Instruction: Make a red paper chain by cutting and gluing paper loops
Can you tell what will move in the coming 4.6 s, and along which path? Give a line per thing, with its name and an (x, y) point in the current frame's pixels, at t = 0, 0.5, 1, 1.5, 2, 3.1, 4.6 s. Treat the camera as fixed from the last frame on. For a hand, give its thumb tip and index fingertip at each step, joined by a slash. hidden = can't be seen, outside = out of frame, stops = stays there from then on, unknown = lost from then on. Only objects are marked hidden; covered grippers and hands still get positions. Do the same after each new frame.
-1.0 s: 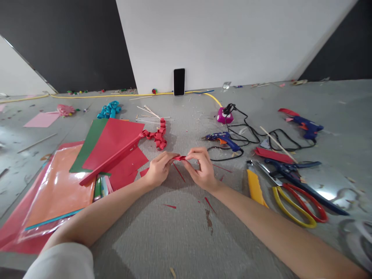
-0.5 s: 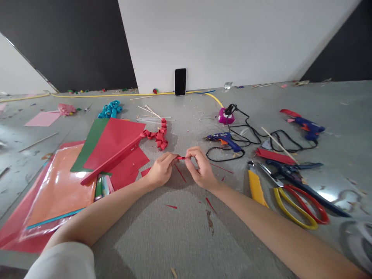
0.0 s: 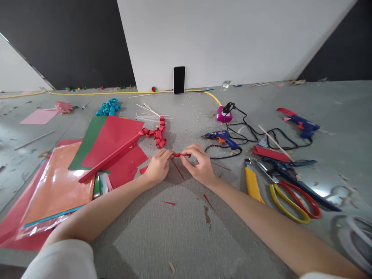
small red paper strip: (179, 155) (178, 156) (177, 155) (180, 155) (178, 155) (172, 147) (173, 149)
blue hot glue gun with orange trigger: (222, 137) (222, 137) (222, 137) (222, 137) (222, 137) (205, 133) (200, 137)
left hand: (165, 158)/(174, 158) (165, 159)/(172, 161) (164, 158)/(174, 158) (175, 158)/(180, 158) (179, 157)/(180, 158) (173, 147)/(172, 155) (174, 151)/(173, 157)
right hand: (182, 156)/(182, 158) (182, 157)/(181, 158) (181, 156)/(182, 157) (181, 157)/(180, 155) (185, 152)/(183, 151) (198, 141)/(211, 135) (194, 144)/(207, 137)

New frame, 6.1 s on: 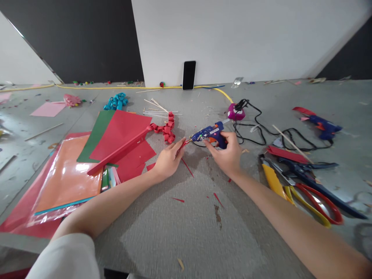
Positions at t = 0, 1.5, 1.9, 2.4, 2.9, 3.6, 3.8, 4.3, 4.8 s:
small red paper strip: (182, 146) (182, 144) (182, 145) (184, 144) (192, 152) stops
left hand: (184, 149)/(186, 140) (182, 148)/(187, 141) (182, 148)/(187, 141) (183, 147)/(187, 144) (189, 153)/(180, 162) (190, 154)/(187, 160) (190, 153)/(188, 155) (191, 154)/(189, 156) (188, 152)/(187, 155)
right hand: (204, 141)/(217, 136) (209, 141)/(217, 136) (209, 140)/(218, 136) (211, 137)/(221, 134) (199, 145)/(199, 139) (193, 153)/(192, 154) (193, 153)/(193, 155) (193, 153)/(192, 155) (191, 153)/(190, 153)

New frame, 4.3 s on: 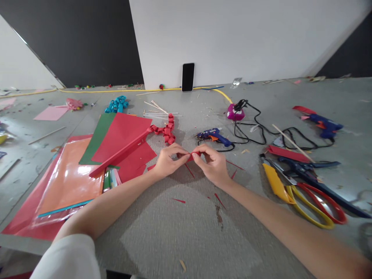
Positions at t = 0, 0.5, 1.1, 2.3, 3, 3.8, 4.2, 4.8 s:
right hand: (193, 154)/(192, 155) (191, 154)/(190, 154) (195, 152)/(193, 151) (197, 148)/(198, 151) (203, 145)/(205, 159) (200, 144)/(203, 153) (196, 150)/(194, 143) (199, 148)/(198, 149)

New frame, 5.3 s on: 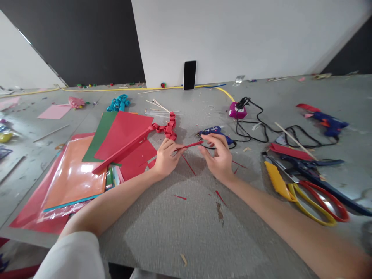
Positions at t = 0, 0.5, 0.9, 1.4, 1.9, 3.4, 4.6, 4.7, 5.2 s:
small red paper strip: (189, 146) (190, 146) (188, 147) (188, 149) (189, 149) (180, 144) stops
left hand: (185, 148)/(186, 148) (187, 148)/(184, 148) (187, 149)/(185, 149) (189, 151)/(189, 150) (188, 150)/(186, 150) (182, 139)/(186, 141) (183, 141)/(187, 138) stops
right hand: (200, 146)/(202, 137) (208, 140)/(210, 145) (210, 139)/(214, 153) (196, 149)/(195, 149) (196, 150)/(195, 151) (210, 137)/(220, 132) (206, 140)/(214, 133) stops

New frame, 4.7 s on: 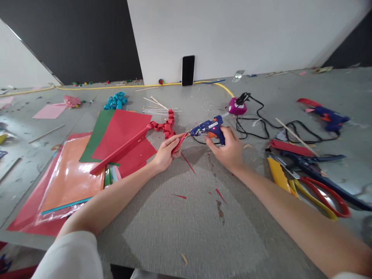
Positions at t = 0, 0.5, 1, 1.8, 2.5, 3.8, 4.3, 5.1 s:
small red paper strip: (180, 142) (180, 142) (180, 143) (180, 143) (179, 143) (180, 144) (186, 151) (190, 156)
blue hot glue gun with orange trigger: (210, 128) (211, 128) (211, 128) (212, 128) (213, 127) (219, 122) (214, 128) (214, 128)
left hand: (181, 139)/(186, 136) (181, 139)/(187, 136) (181, 139)/(186, 137) (181, 139)/(186, 136) (182, 139)/(186, 137) (182, 140)/(185, 138) (187, 143)/(185, 147) (189, 145)/(186, 148)
right hand: (206, 137)/(213, 130) (206, 137)/(213, 129) (208, 137)/(214, 129) (211, 136)/(214, 128) (212, 135)/(215, 126) (216, 130)/(222, 126) (201, 137)/(205, 131) (190, 149)/(190, 151)

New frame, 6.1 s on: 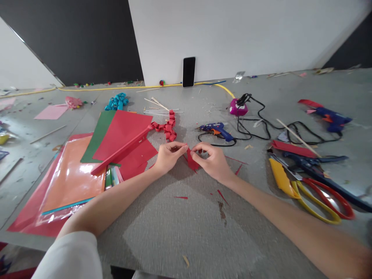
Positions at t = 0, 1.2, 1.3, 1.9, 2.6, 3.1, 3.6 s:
small red paper strip: (191, 158) (191, 151) (193, 152) (193, 151) (193, 152) (192, 155) (183, 150)
right hand: (192, 152)/(193, 154) (192, 151)/(193, 153) (193, 151)/(192, 152) (194, 151)/(192, 153) (195, 151)/(193, 153) (200, 146)/(199, 149) (201, 146)/(205, 158)

